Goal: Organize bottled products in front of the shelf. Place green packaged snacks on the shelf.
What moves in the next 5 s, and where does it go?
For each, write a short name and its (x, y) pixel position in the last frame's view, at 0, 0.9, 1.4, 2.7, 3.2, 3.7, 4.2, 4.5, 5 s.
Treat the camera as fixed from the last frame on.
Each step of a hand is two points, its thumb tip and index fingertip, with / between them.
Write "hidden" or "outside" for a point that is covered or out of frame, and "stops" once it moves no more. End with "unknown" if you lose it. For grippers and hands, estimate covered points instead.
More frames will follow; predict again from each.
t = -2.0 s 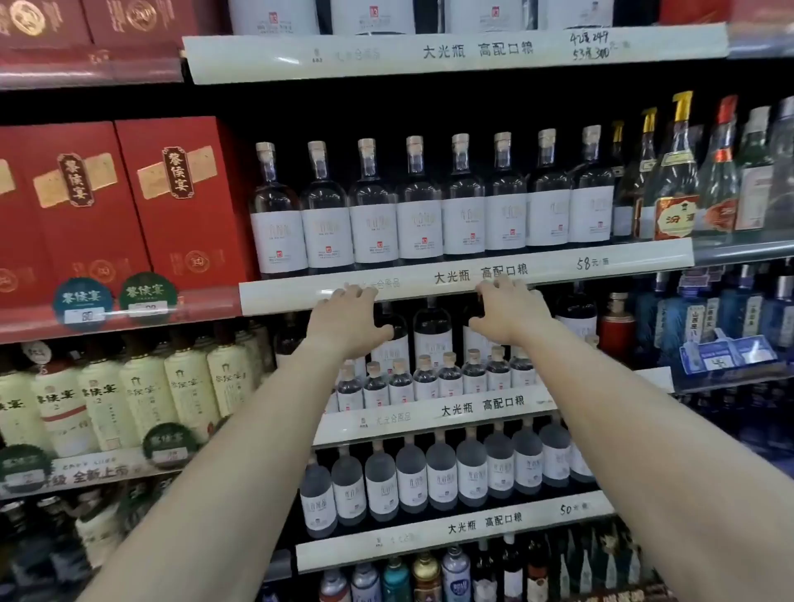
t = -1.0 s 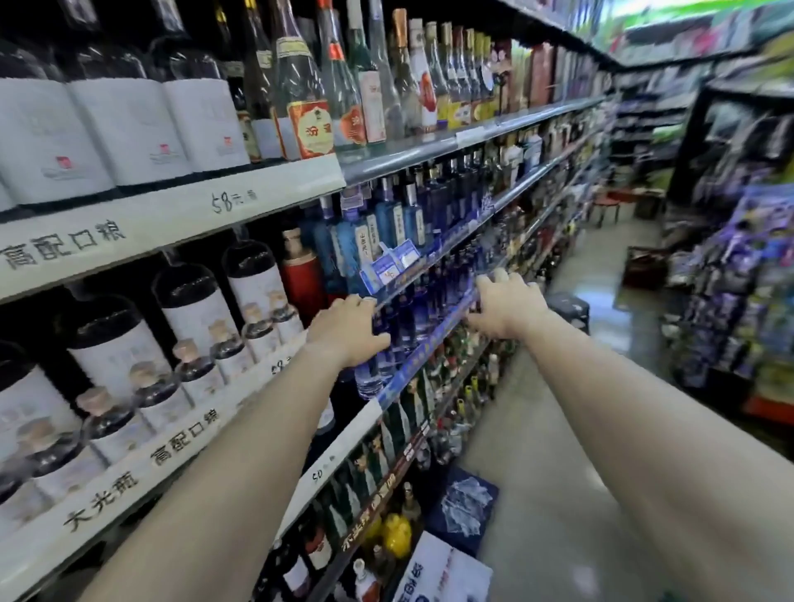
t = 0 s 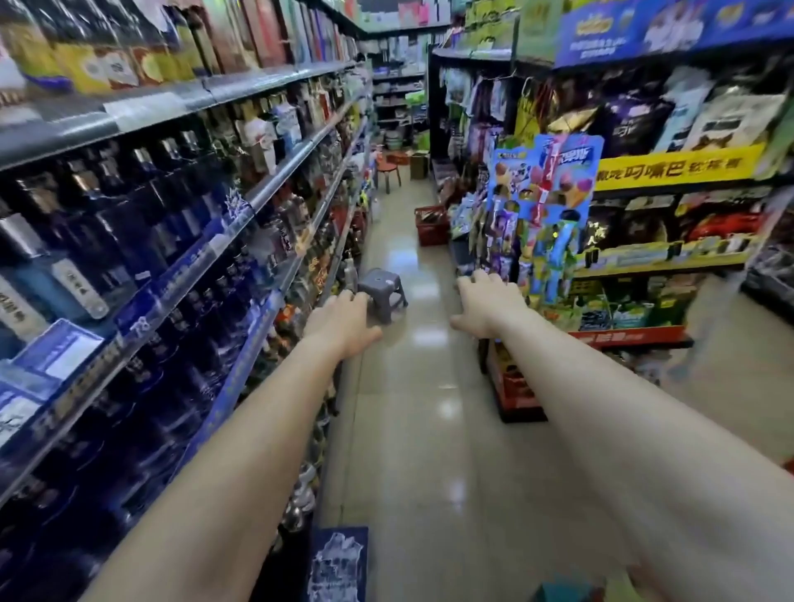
left hand: (381, 329)/(365, 302) (379, 202)/(373, 194) (382, 181)/(377, 175) (458, 168)/(462, 166) (485, 177)/(496, 177) (476, 177)/(490, 180) (467, 189)/(479, 193) (463, 205)/(474, 210) (473, 253)/(481, 256)
right hand: (451, 320)/(462, 287) (412, 196)/(421, 184) (408, 177)/(414, 170) (472, 174)/(485, 174) (490, 179)/(506, 181) (473, 180)/(484, 184) (458, 193)/(470, 197) (457, 207)/(468, 213) (469, 262)/(479, 267)

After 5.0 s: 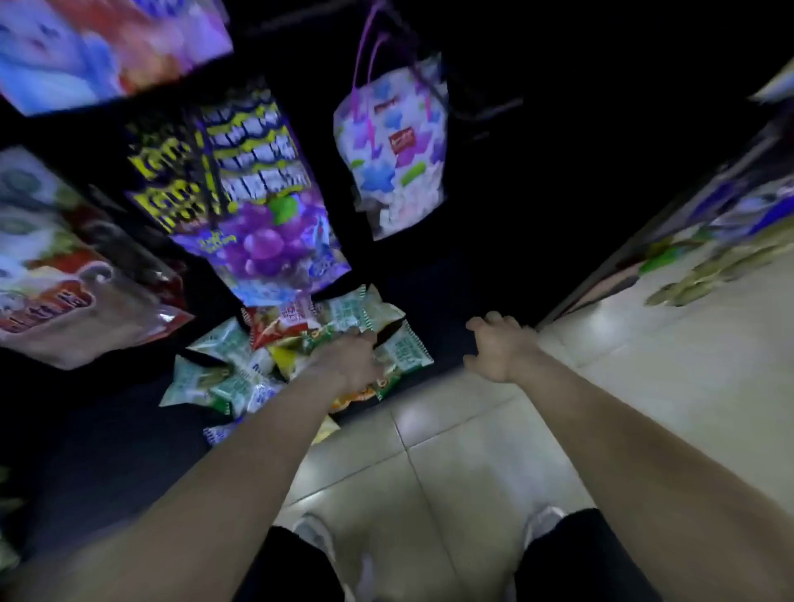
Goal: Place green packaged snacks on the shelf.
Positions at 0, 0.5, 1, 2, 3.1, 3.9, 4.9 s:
green and white snack bag: (403, 354) (403, 354) (403, 354) (393, 358) (432, 317) (459, 258) (449, 247)
left hand: (387, 363)/(371, 342) (387, 407)/(376, 377) (375, 446)/(362, 405) (371, 370)/(369, 345) (431, 312)/(416, 291) (447, 256)/(446, 241) (335, 339)/(328, 318)
right hand: (464, 358)/(469, 322) (446, 403)/(452, 369) (442, 454)/(448, 412) (397, 366)/(411, 349) (460, 330)/(474, 299) (472, 344)/(475, 324) (394, 338)/(396, 317)

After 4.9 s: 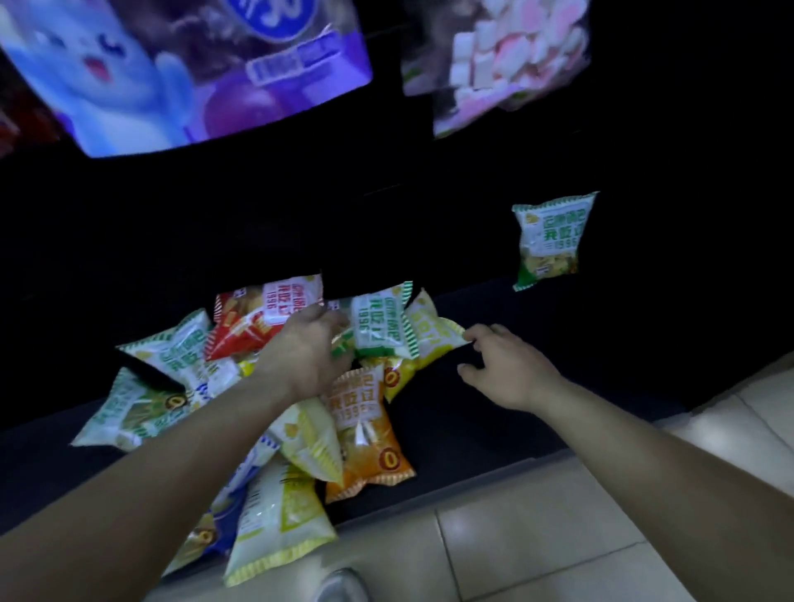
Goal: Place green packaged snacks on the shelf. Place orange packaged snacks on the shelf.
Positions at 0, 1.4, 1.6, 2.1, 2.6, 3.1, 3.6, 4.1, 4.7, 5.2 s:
green and white snack bag: (373, 324) (431, 277) (463, 326) (537, 327) (586, 262) stops
orange and white snack bag: (362, 432) (362, 432) (362, 432) (362, 432) (362, 432) (362, 432) (362, 432) (369, 430) (374, 402) (512, 360)
left hand: (348, 352)/(343, 316) (365, 316)/(344, 271) (442, 323)/(425, 250) (532, 324)/(511, 285) (585, 253)/(559, 221) (501, 303)/(475, 259) (324, 382)/(306, 329) (281, 405)/(264, 356) (295, 397)/(282, 349) (425, 369)/(398, 285)
right hand: (457, 365)/(463, 331) (444, 295)/(441, 241) (486, 337)/(469, 282) (589, 348)/(610, 274) (613, 365)/(625, 327) (575, 314)/(590, 296) (412, 290)/(438, 271) (357, 392)/(395, 376) (358, 391)/(381, 354) (516, 374)/(518, 301)

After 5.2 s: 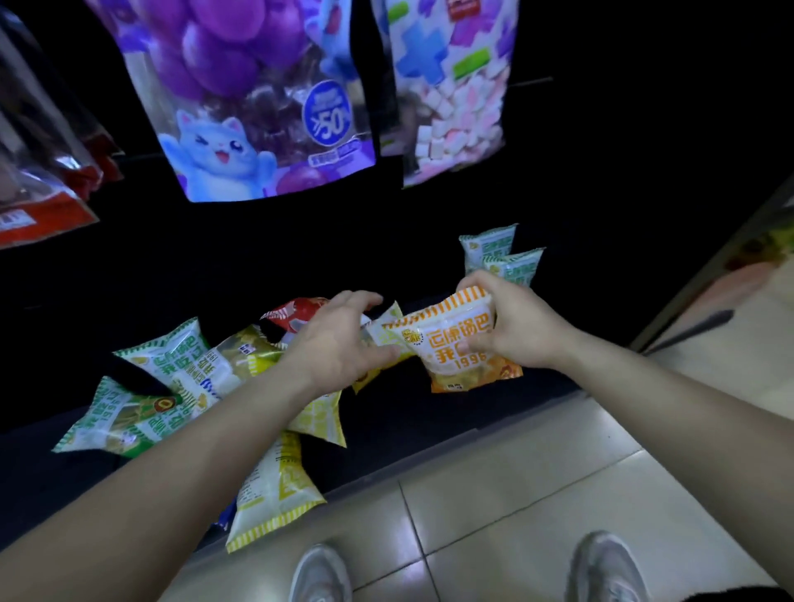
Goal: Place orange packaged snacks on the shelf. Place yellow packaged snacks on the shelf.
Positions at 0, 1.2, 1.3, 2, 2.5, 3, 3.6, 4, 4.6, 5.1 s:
orange and white snack bag: (457, 341) (538, 300) (539, 303) (534, 307) (533, 294) stops
yellow and white snack bag: (383, 333) (383, 333) (383, 333) (383, 333) (383, 333) (371, 345) (389, 348) (467, 334) (490, 350) (525, 355)
left hand: (401, 346)/(379, 291) (539, 300)/(508, 272) (540, 304)/(512, 277) (532, 306)/(500, 276) (375, 372)/(356, 325) (331, 372)/(311, 330) (347, 364)/(332, 323) (433, 359)/(404, 291) (454, 386)/(430, 342) (534, 356)/(509, 316)
right hand: (460, 348)/(459, 300) (584, 401)/(577, 387) (578, 401)/(574, 390) (546, 396)/(542, 383) (453, 356)/(454, 326) (371, 352)/(409, 311) (393, 371)/(412, 322) (478, 373)/(502, 286) (515, 366)/(520, 310) (550, 357)/(571, 283)

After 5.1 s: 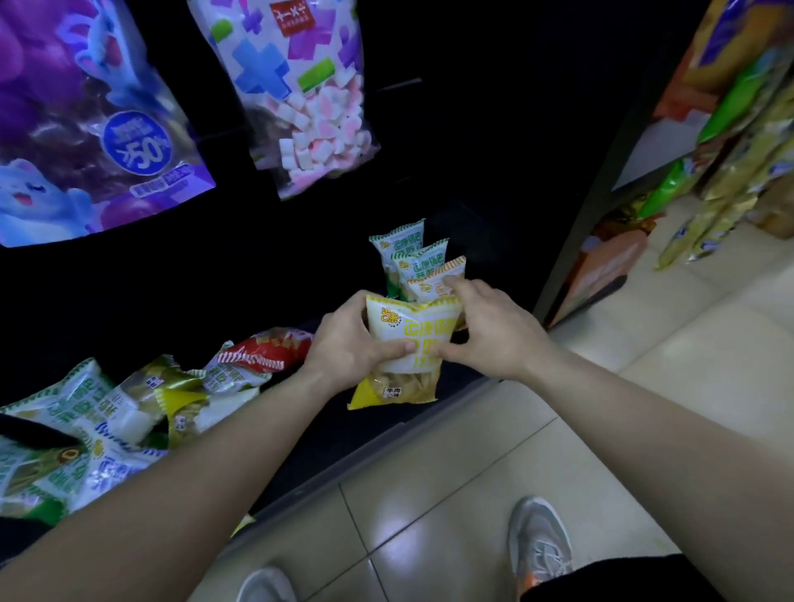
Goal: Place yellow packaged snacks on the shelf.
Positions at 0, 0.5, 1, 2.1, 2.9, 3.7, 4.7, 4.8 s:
yellow and white snack bag: (404, 350) (459, 318) (468, 324) stops
yellow and white snack bag: (211, 412) (211, 412) (211, 412) (197, 426) (286, 395) (365, 353) (342, 348) (339, 327)
left hand: (415, 350)/(391, 315) (467, 315)/(436, 299) (460, 325)/(425, 302) (177, 429)/(158, 385) (244, 404)/(225, 317) (353, 404)/(312, 355) (343, 354)/(315, 306) (342, 332)/(315, 291)
right hand: (428, 349)/(445, 276) (509, 387)/(520, 355) (491, 395)/(501, 366) (205, 447)/(229, 384) (301, 428)/(303, 344) (391, 374)/(410, 319) (412, 341)/(423, 301) (414, 334)/(421, 301)

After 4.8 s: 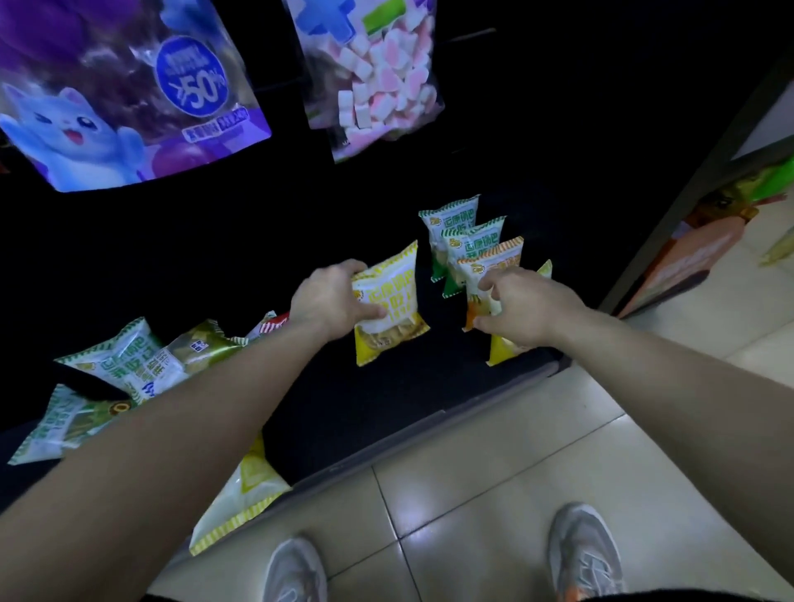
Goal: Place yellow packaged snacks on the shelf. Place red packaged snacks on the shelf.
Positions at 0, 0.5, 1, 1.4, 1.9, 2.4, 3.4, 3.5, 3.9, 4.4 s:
yellow and white snack bag: (388, 304) (397, 257) (398, 254) (375, 252) stops
red and white snack bag: (269, 326) (269, 326) (269, 326) (269, 326) (271, 325) (295, 304) (365, 315) (367, 303) (414, 265) (366, 319)
left hand: (391, 310)/(364, 264) (394, 261)/(378, 230) (392, 257)/(373, 228) (322, 306)/(304, 278) (238, 354)/(220, 324) (255, 336)/(237, 305) (401, 318)/(349, 282) (401, 299)/(347, 273) (386, 299)/(391, 262) (347, 307)/(313, 234)
right hand: (470, 318)/(479, 282) (453, 302)/(459, 287) (443, 316)/(445, 304) (408, 326)/(412, 306) (305, 355)/(309, 314) (324, 308)/(327, 279) (448, 272)/(475, 250) (422, 300)/(428, 270) (383, 292)/(419, 242) (399, 339)/(401, 284)

